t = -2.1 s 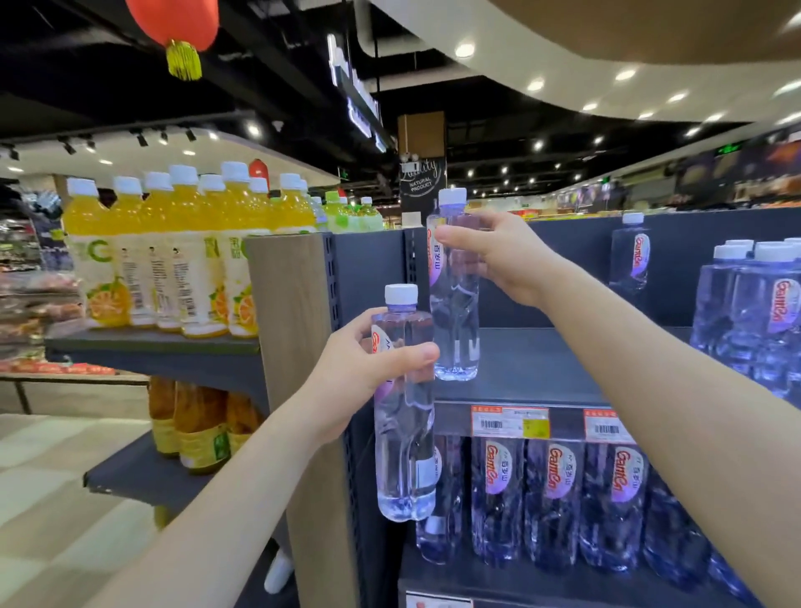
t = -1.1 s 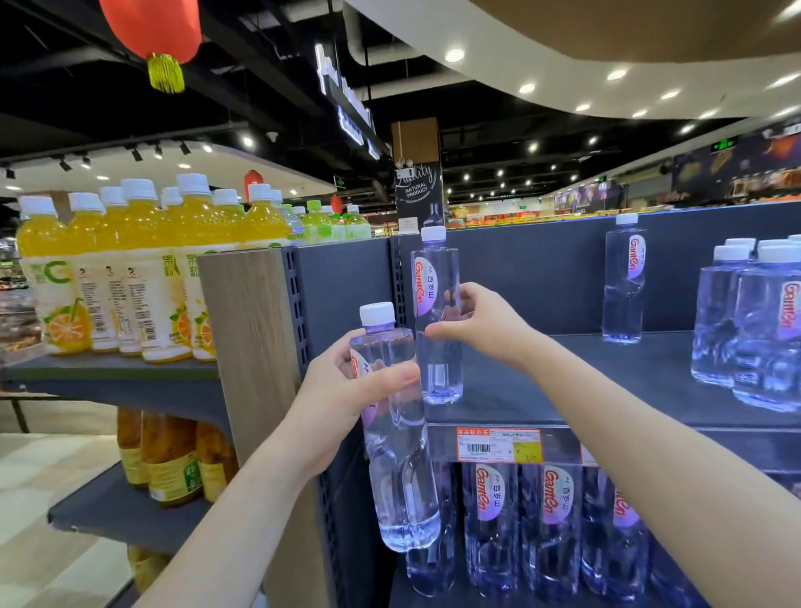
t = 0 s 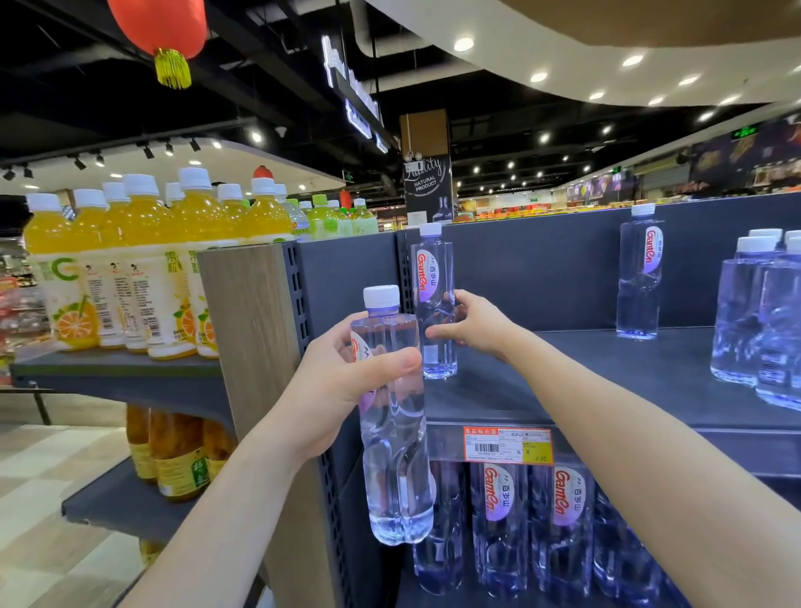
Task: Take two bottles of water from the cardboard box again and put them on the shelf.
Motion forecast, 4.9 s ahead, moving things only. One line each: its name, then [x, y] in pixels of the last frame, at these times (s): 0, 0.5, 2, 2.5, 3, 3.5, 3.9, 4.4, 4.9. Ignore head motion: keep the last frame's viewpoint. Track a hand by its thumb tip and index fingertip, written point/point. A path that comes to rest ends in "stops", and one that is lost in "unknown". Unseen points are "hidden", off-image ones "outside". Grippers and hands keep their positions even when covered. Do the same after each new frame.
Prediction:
clear Ganten water bottle: [392, 419] [391, 403] [411, 305] [422, 318] [419, 312] [421, 316] [429, 320] stops
left hand: [420, 356]/[409, 319] [418, 336]/[406, 305] [449, 236]/[403, 232] [408, 322]/[402, 307] [400, 326]/[403, 306] [402, 328]/[408, 306] [402, 367]/[396, 338] [566, 572]/[529, 454] outside
right hand: [424, 334]/[433, 308] [425, 332]/[433, 309] [388, 336]/[418, 286] [405, 341]/[426, 306] [406, 337]/[431, 301] [405, 338]/[430, 303] [443, 393]/[468, 357] [750, 599]/[729, 524] unknown

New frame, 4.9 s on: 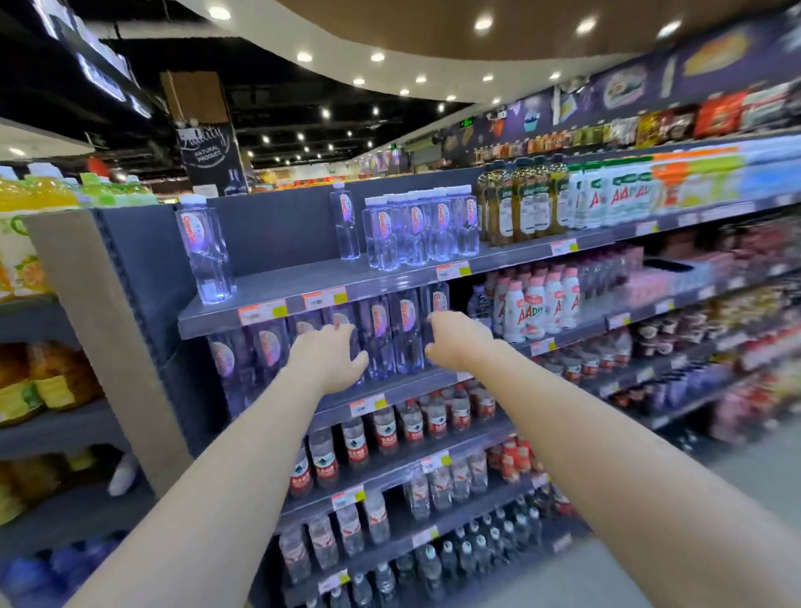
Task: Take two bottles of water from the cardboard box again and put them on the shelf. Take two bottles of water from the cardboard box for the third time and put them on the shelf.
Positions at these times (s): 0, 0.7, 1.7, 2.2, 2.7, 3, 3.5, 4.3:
left hand: [364, 349]/[348, 329] [718, 421]/[682, 396] [734, 421]/[707, 416] [721, 468]/[698, 476] [703, 527]/[688, 531] [686, 553]/[668, 549] [674, 561]/[649, 554] [690, 571]/[672, 575]
right hand: [429, 341]/[434, 322] outside [763, 417]/[769, 427] [735, 469]/[741, 476] [711, 522]/[712, 520] [692, 551]/[688, 545] [681, 560]/[681, 558] [699, 561]/[690, 560]

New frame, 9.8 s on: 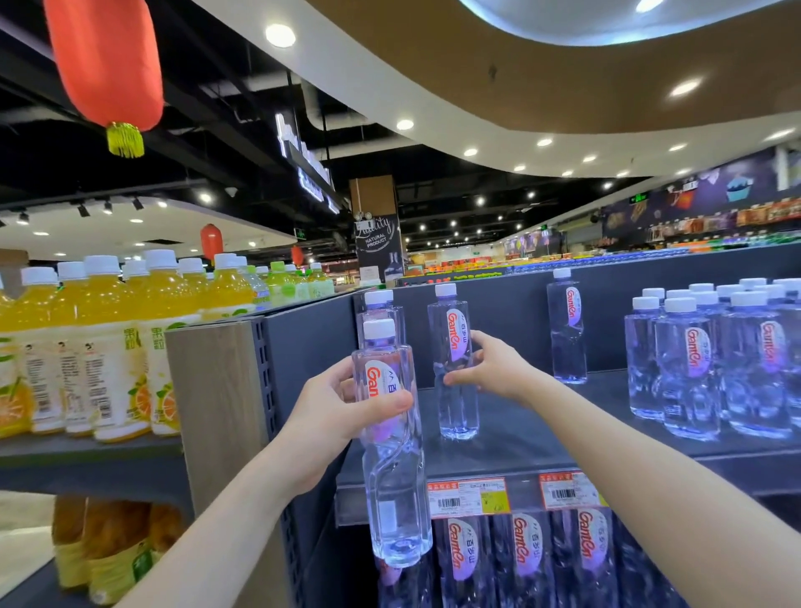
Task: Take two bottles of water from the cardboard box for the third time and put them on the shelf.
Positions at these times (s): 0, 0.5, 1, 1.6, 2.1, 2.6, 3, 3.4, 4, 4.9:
clear Ganten water bottle: [392, 445] [379, 438] [384, 424] [409, 388] [463, 365] [462, 374] [452, 370] stops
left hand: [412, 402]/[402, 364] [397, 390]/[386, 352] [402, 377]/[391, 337] [433, 345]/[411, 317] [490, 325]/[452, 307] [462, 425]/[439, 355] [457, 404]/[426, 353] [457, 401]/[428, 353] [452, 405]/[427, 359] [458, 443]/[450, 400]
right hand: [444, 383]/[448, 348] [440, 375]/[442, 345] [437, 372]/[440, 341] [458, 364]/[481, 340] [458, 396]/[458, 358] [461, 401]/[463, 371] [450, 397]/[453, 365] [448, 395]/[454, 366] [448, 394]/[456, 368] [507, 408]/[511, 384]

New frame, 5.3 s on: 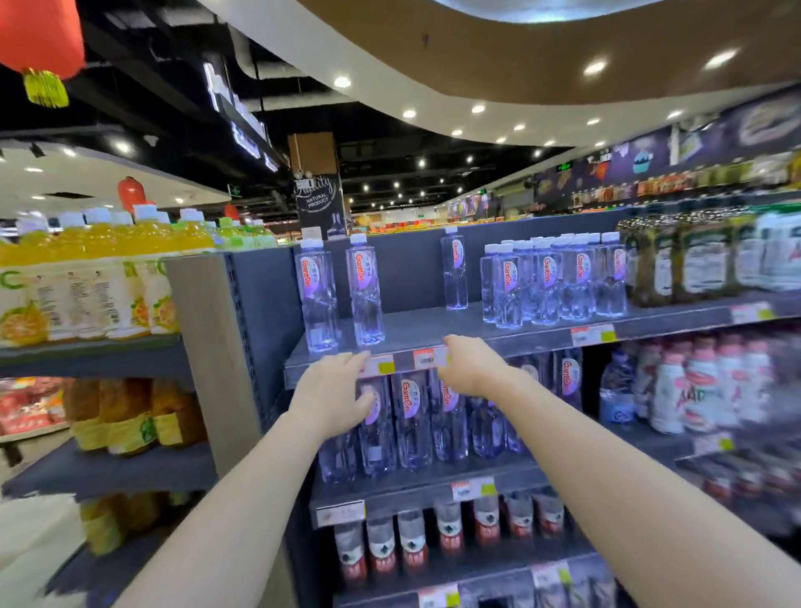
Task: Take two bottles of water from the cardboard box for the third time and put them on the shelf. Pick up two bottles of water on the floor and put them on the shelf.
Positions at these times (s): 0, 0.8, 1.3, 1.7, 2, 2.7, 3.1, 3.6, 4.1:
left hand: [368, 384]/[365, 352] [432, 540]/[404, 467] outside outside outside outside outside outside outside
right hand: [446, 367]/[449, 352] [556, 503]/[540, 459] outside outside outside outside outside outside outside

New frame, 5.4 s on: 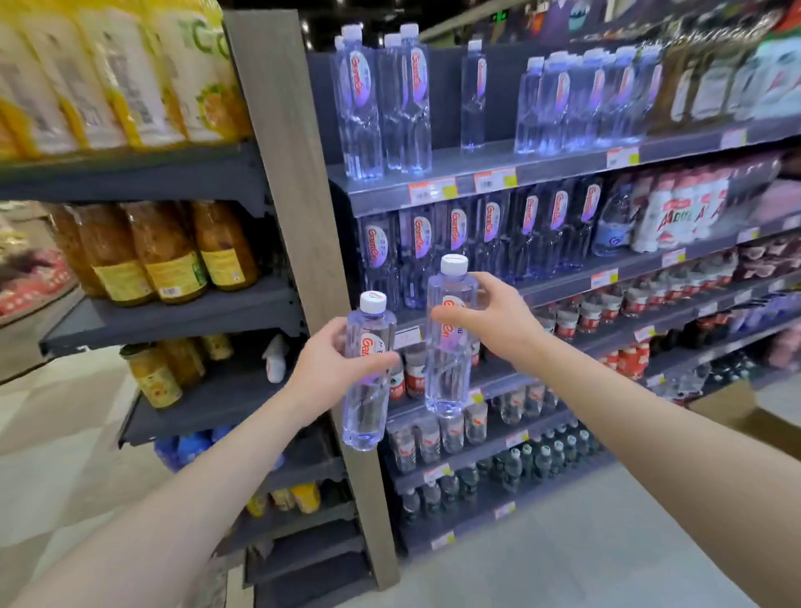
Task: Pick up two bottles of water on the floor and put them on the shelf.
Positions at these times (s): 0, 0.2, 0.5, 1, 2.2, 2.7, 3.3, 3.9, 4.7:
clear Ganten water bottle: [451, 338] [503, 287] [568, 198] [560, 105] [471, 99] [463, 103] [444, 103] [443, 103] hidden
clear Ganten water bottle: [368, 374] [404, 312] [447, 230] [463, 146] [442, 94] [440, 87] [436, 87] [433, 90] [469, 98]
left hand: [395, 359]/[376, 333] [435, 287]/[409, 269] [487, 186]/[456, 172] [527, 73]/[451, 85] [480, 34]/[436, 48] [475, 25]/[439, 39] [468, 28]/[438, 40] [458, 29]/[436, 39] [492, 56]/[478, 65]
right hand: [433, 307]/[444, 283] [490, 253]/[509, 220] [565, 149]/[556, 123] [568, 32]/[549, 36] [468, 78]/[462, 60] [466, 108]/[461, 89] [445, 109]/[440, 89] [443, 105]/[436, 83] [475, 99]/[470, 92]

